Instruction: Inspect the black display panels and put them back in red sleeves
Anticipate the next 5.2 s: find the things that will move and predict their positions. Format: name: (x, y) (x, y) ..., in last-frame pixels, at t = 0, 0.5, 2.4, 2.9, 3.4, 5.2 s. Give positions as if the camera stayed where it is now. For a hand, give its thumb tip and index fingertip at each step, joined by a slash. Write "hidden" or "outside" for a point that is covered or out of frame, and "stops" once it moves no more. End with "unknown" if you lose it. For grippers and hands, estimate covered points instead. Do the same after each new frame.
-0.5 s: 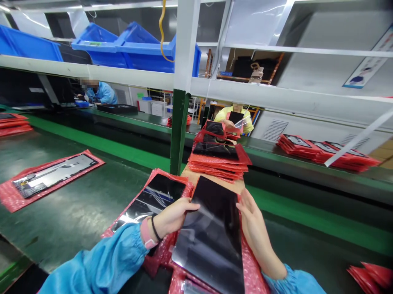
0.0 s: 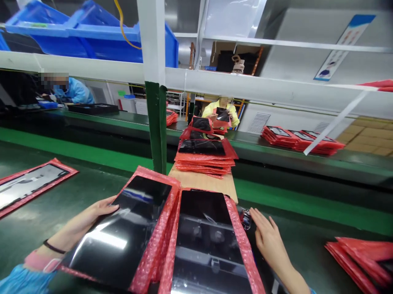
black display panel with clear film: (206, 243) (206, 243) (288, 215) (259, 223) (222, 212) (231, 216)
red bubble sleeve: (208, 248) (208, 248) (205, 248) (199, 259) stops
right hand: (258, 229)/(247, 212) (262, 232)/(255, 210) (338, 254)/(322, 253) (319, 217)/(310, 212) unknown

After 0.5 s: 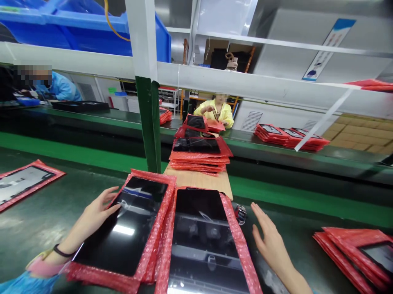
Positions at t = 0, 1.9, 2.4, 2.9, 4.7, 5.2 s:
black display panel with clear film: (203, 241) (280, 208) (253, 217) (218, 208) (227, 212) (244, 211)
red bubble sleeve: (205, 247) (201, 246) (195, 259) stops
right hand: (256, 226)/(249, 205) (325, 243)/(311, 243) (309, 209)/(301, 205) unknown

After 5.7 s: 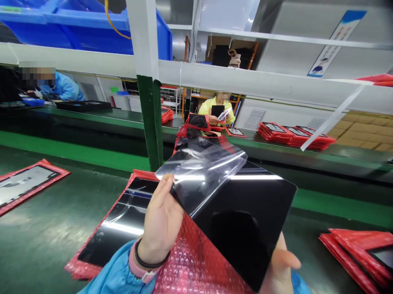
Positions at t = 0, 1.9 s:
black display panel with clear film: (230, 208) (195, 201)
left hand: (171, 178)/(172, 176) (150, 168)/(149, 172)

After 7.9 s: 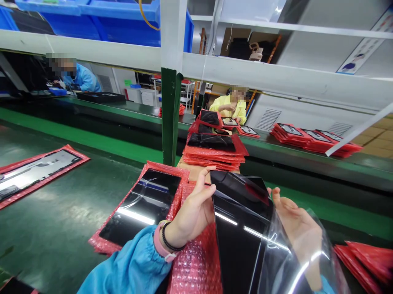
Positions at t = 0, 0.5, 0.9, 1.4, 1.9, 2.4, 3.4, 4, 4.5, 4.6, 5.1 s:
black display panel with clear film: (249, 237) (247, 238) (249, 241) (220, 241) (209, 244) (144, 215) (159, 206) stops
red bubble sleeve: (196, 261) (196, 261) (196, 261) (196, 261) (209, 251) (145, 221) (161, 211) stops
display panel with silver back: hidden hidden hidden hidden hidden (221, 238) (221, 238) (221, 238) (224, 233) (223, 232) (226, 205)
blue pen: hidden hidden hidden hidden hidden (260, 263) (296, 287) (284, 274) (288, 257) (290, 258) (324, 242)
left hand: (216, 184)/(212, 166) (212, 181)/(212, 165) (210, 180)/(213, 168) (173, 200)/(174, 197) (193, 211)/(187, 211) (138, 186)/(142, 185) (194, 228)/(195, 215) (190, 225)/(196, 210) (217, 209)/(212, 211) (220, 216)/(218, 211) (213, 192)/(210, 165)
right hand: (287, 205)/(296, 209) (282, 204)/(285, 201) (263, 197)/(265, 185) (234, 198)/(233, 189) (229, 201)/(230, 188) (261, 253)/(260, 241) (253, 247)/(252, 261) (240, 246)/(257, 267) (252, 237)/(257, 254) (255, 238)/(258, 251) (295, 208)/(278, 198)

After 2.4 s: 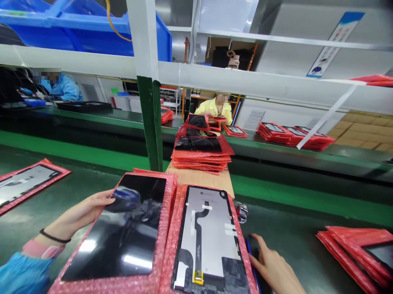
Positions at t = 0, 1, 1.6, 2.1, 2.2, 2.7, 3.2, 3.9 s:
black display panel with clear film: (126, 225) (138, 212) stops
red bubble sleeve: (128, 231) (139, 218) stops
display panel with silver back: (209, 238) (209, 238) (209, 238) (211, 234) (210, 232) (208, 205) (206, 200) (212, 201)
blue pen: (251, 260) (276, 276) (268, 266) (269, 248) (271, 248) (297, 228) (278, 231) (272, 225)
left hand: (121, 196)/(126, 194) (179, 232)/(181, 219) (176, 229)/(181, 214) (202, 210)/(198, 213) (205, 217)/(204, 212) (193, 192)/(191, 167) (192, 190)/(184, 161) (200, 187)/(193, 169)
right hand: (251, 249)/(250, 238) (237, 243)/(238, 258) (227, 245)/(244, 263) (235, 233)/(243, 249) (238, 233)/(244, 247) (270, 200)/(258, 192) (238, 199)/(237, 209) (241, 192)/(247, 210)

